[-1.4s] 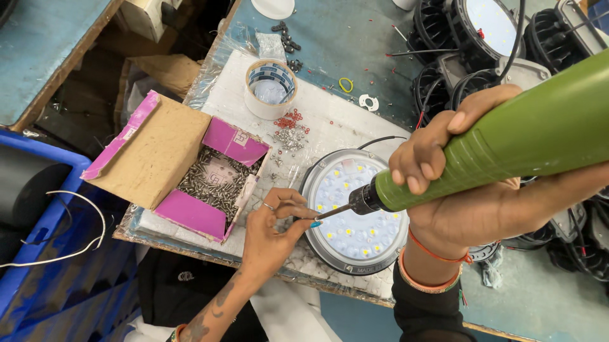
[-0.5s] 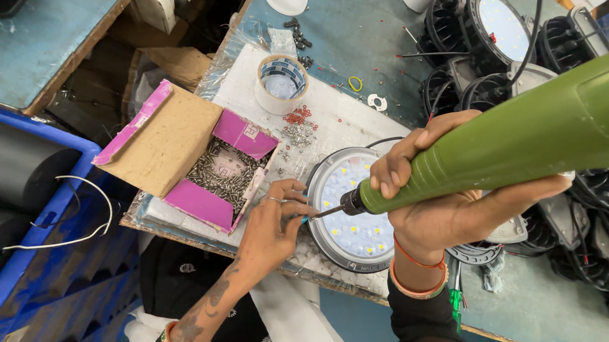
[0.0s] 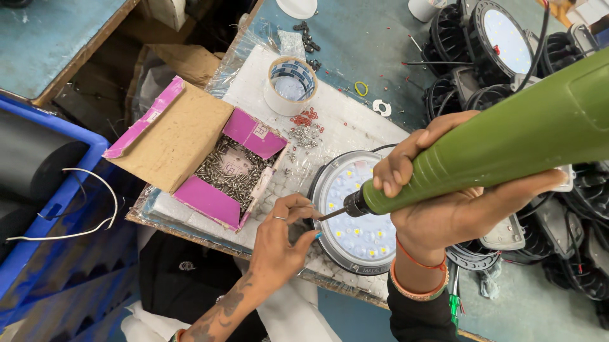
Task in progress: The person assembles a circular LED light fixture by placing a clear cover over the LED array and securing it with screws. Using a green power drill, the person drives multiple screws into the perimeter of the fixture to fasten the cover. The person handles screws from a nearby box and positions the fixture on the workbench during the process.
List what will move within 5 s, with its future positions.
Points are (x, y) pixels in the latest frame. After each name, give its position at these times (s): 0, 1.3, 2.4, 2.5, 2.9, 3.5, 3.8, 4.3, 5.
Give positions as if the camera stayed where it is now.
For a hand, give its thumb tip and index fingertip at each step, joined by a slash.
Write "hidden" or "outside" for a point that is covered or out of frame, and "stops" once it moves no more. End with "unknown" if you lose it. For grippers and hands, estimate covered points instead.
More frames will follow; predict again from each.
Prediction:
green electric screwdriver: (495, 143) (493, 156) (503, 165) (511, 179) (586, 242) (544, 269) (539, 273) (538, 223) (535, 237)
round LED light fixture with clear cover: (364, 212) (364, 212) (365, 214) (366, 214) (362, 212) (361, 207) (361, 206) (367, 198) (369, 197)
left hand: (316, 233)/(303, 201) (313, 219)/(297, 194) (331, 243)/(318, 188) (333, 243)/(318, 188) (331, 232)/(312, 183) (344, 250)/(332, 194) (342, 244)/(339, 200) (337, 232)/(342, 198) (346, 257)/(345, 242)
right hand: (587, 204)/(434, 155) (582, 216)/(436, 169) (571, 225)/(427, 179) (584, 240)/(438, 183) outside/(535, 243) outside/(489, 256) outside/(485, 258) outside/(475, 221) outside/(472, 237)

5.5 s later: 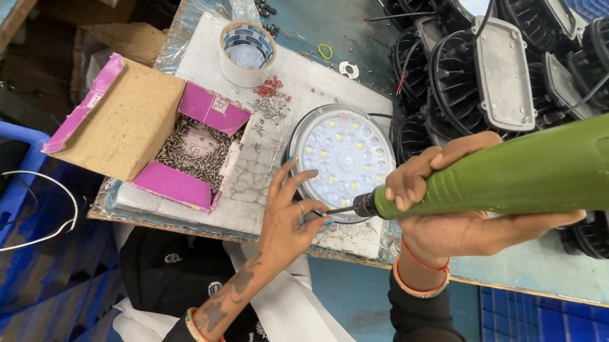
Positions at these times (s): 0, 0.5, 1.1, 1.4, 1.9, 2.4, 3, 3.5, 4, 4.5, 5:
green electric screwdriver: (500, 177) (504, 192) (499, 182) (499, 181) (498, 170) (499, 184) (493, 184) (497, 193) (509, 167) (478, 153) (475, 159)
left hand: (325, 223)/(324, 213) (329, 218)/(328, 212) (326, 223)/(326, 212) (328, 223)/(324, 210) (326, 216)/(327, 211) (326, 224)/(324, 207) (323, 223)/(325, 207) (324, 223)/(323, 205) (319, 184)/(281, 142) (310, 160)/(279, 125) (309, 158)/(279, 126)
right hand: (598, 237)/(442, 187) (595, 238)/(478, 182) (577, 230)/(455, 173) (594, 225)/(453, 175) (588, 222)/(458, 164) (608, 231)/(454, 188) (600, 223)/(446, 184) (583, 245)/(440, 189) (582, 224)/(444, 178) (559, 207)/(422, 163) (545, 223)/(420, 166)

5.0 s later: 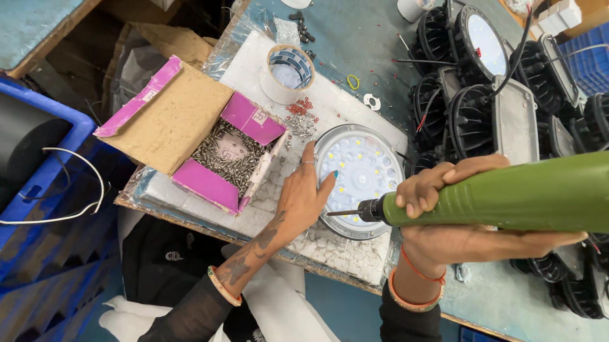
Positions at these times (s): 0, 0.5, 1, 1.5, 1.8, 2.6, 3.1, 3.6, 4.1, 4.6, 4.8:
green electric screwdriver: (504, 197) (507, 200) (500, 197) (498, 202) (509, 199) (505, 107) (497, 104) (491, 103) (490, 83) (491, 102) (479, 67)
right hand: (569, 259)/(447, 197) (592, 268)/(456, 197) (558, 247)/(449, 192) (550, 257)/(445, 194) (557, 245)/(435, 198) (562, 152)/(447, 115) (557, 149)/(444, 112) (546, 147)/(428, 114) (532, 118)/(424, 97) (534, 136)/(424, 109) (526, 108)/(416, 85)

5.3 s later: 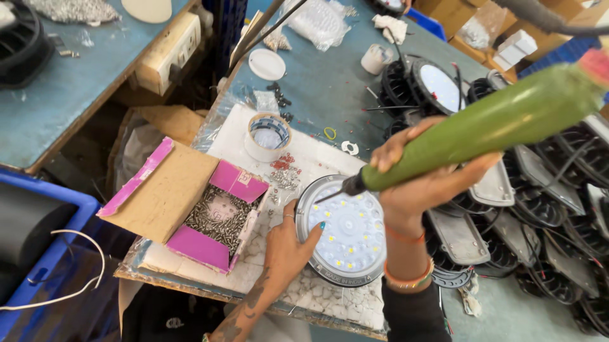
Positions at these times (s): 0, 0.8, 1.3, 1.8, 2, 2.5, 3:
green electric screwdriver: (471, 133) (458, 101) (471, 124) (502, 123) (503, 127) (506, 126) (520, 133)
right hand: (511, 168)/(417, 143) (478, 127)/(414, 108) (493, 155)/(423, 125) (520, 149)/(457, 131) (521, 153)/(459, 136) (522, 153)/(462, 133) (538, 164)/(467, 144)

